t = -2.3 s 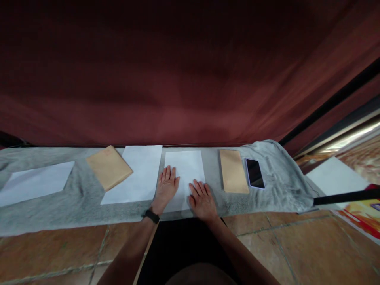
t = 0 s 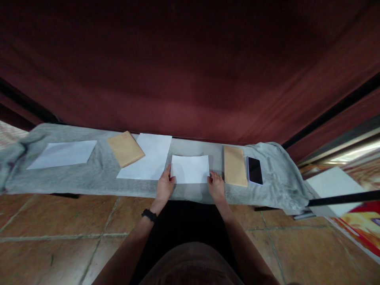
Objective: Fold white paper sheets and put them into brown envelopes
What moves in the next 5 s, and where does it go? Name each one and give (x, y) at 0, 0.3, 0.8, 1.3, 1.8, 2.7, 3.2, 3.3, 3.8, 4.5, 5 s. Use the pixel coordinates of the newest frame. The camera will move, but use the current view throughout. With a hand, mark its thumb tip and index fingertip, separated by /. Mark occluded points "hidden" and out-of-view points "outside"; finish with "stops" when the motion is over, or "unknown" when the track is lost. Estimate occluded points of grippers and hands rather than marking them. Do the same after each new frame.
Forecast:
left hand: (173, 178)/(170, 165) (172, 178)/(173, 167) (187, 179)/(188, 168) (182, 177)/(176, 167) (195, 169)/(190, 160) (185, 169)/(181, 160) (186, 169)/(181, 160) (186, 169)/(181, 160) (185, 170)/(179, 161) (195, 185)/(193, 173) (188, 181)/(183, 171)
right hand: (210, 178)/(208, 174) (211, 179)/(210, 173) (189, 176)/(188, 168) (201, 175)/(205, 166) (201, 175)/(205, 166) (193, 167)/(197, 158) (204, 169)/(208, 161) (206, 169)/(210, 162) (196, 180)/(200, 171) (202, 182)/(207, 172) (202, 182)/(207, 172)

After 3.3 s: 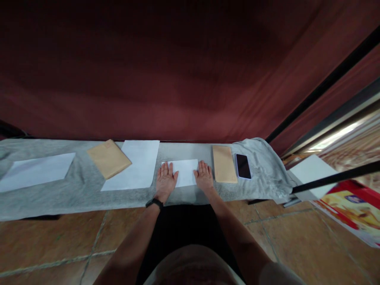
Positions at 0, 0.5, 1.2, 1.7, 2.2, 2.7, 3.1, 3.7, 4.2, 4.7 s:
left hand: (176, 173)/(170, 164) (175, 174)/(168, 166) (186, 188)/(184, 176) (179, 185)/(174, 175) (193, 170)/(191, 162) (197, 180)/(199, 171) (201, 197)/(202, 185) (204, 206)/(203, 192) (202, 211)/(203, 195) (192, 200)/(190, 185)
right hand: (196, 171)/(200, 163) (188, 183)/(191, 173) (193, 184)/(197, 173) (193, 184)/(198, 173) (193, 183)/(197, 173) (200, 182)/(202, 172) (202, 181)/(200, 173) (188, 178)/(185, 172) (187, 173)/(187, 165) (187, 173)/(189, 164)

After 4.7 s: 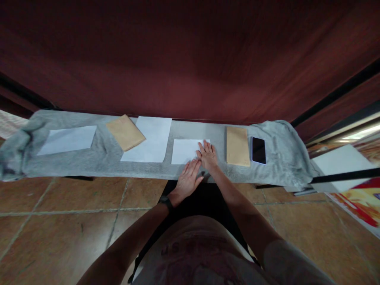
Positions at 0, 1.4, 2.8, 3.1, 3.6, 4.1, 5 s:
left hand: (201, 177)/(201, 163) (186, 164)/(178, 154) (181, 157)/(179, 157) (179, 160)/(173, 152) (179, 161)/(176, 152) (191, 169)/(192, 157) (189, 166)/(184, 155)
right hand: (198, 152)/(200, 143) (207, 153)/(206, 153) (210, 152)/(208, 152) (211, 149)/(208, 146) (213, 152)/(212, 146) (189, 161)/(188, 155) (205, 168)/(211, 157)

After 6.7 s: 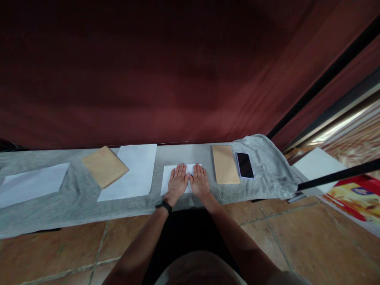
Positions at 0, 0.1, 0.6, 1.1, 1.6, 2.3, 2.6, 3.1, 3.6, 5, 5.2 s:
left hand: (187, 175)/(186, 166) (185, 174)/(183, 165) (176, 176)/(171, 167) (176, 177)/(174, 168) unknown
right hand: (191, 176)/(195, 167) (191, 176)/(195, 167) (191, 174)/(195, 166) (182, 176)/(186, 167) (192, 177)/(198, 167) (185, 190)/(188, 179) (194, 190)/(199, 179) (197, 192)/(201, 180) (196, 192)/(201, 180) (196, 192)/(200, 180) (197, 182)/(199, 175)

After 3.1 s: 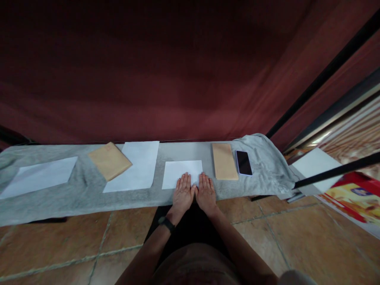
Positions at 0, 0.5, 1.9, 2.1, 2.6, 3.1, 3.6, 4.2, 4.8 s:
white paper sheet: (183, 174) (183, 174) (183, 174) (183, 174) (183, 175) (188, 181) (185, 183) (183, 177) (184, 172)
left hand: (192, 186)/(189, 175) (178, 189)/(170, 179) (185, 182)/(181, 172) (184, 190)/(185, 179) (182, 192)/(183, 182) (173, 202)/(178, 187) (168, 206)/(180, 192) (171, 195)/(177, 191) (173, 181)/(169, 170)
right hand: (196, 187)/(200, 175) (195, 186)/(200, 175) (195, 187)/(200, 176) (197, 178)/(199, 171) (194, 162)/(194, 159) (200, 180)/(200, 181) (201, 189)/(199, 190) (204, 192)/(195, 185) (199, 178)/(195, 176)

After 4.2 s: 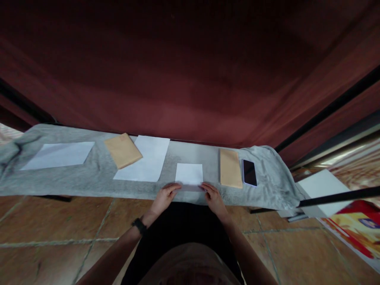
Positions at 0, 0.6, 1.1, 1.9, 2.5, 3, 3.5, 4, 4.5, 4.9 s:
left hand: (175, 192)/(182, 189) (179, 178)/(177, 168) (178, 179)/(180, 170) (186, 180)/(183, 169) (193, 177)/(189, 166) (186, 178)/(188, 168) (186, 176)/(183, 166) (189, 179)/(187, 169) (193, 184)/(194, 174) (193, 184)/(194, 174)
right hand: (208, 195)/(199, 187) (204, 180)/(201, 177) (203, 180)/(202, 174) (197, 185)/(199, 175) (198, 185)/(199, 175) (188, 175)/(189, 167) (194, 176)/(197, 167) (197, 178)/(200, 168) stops

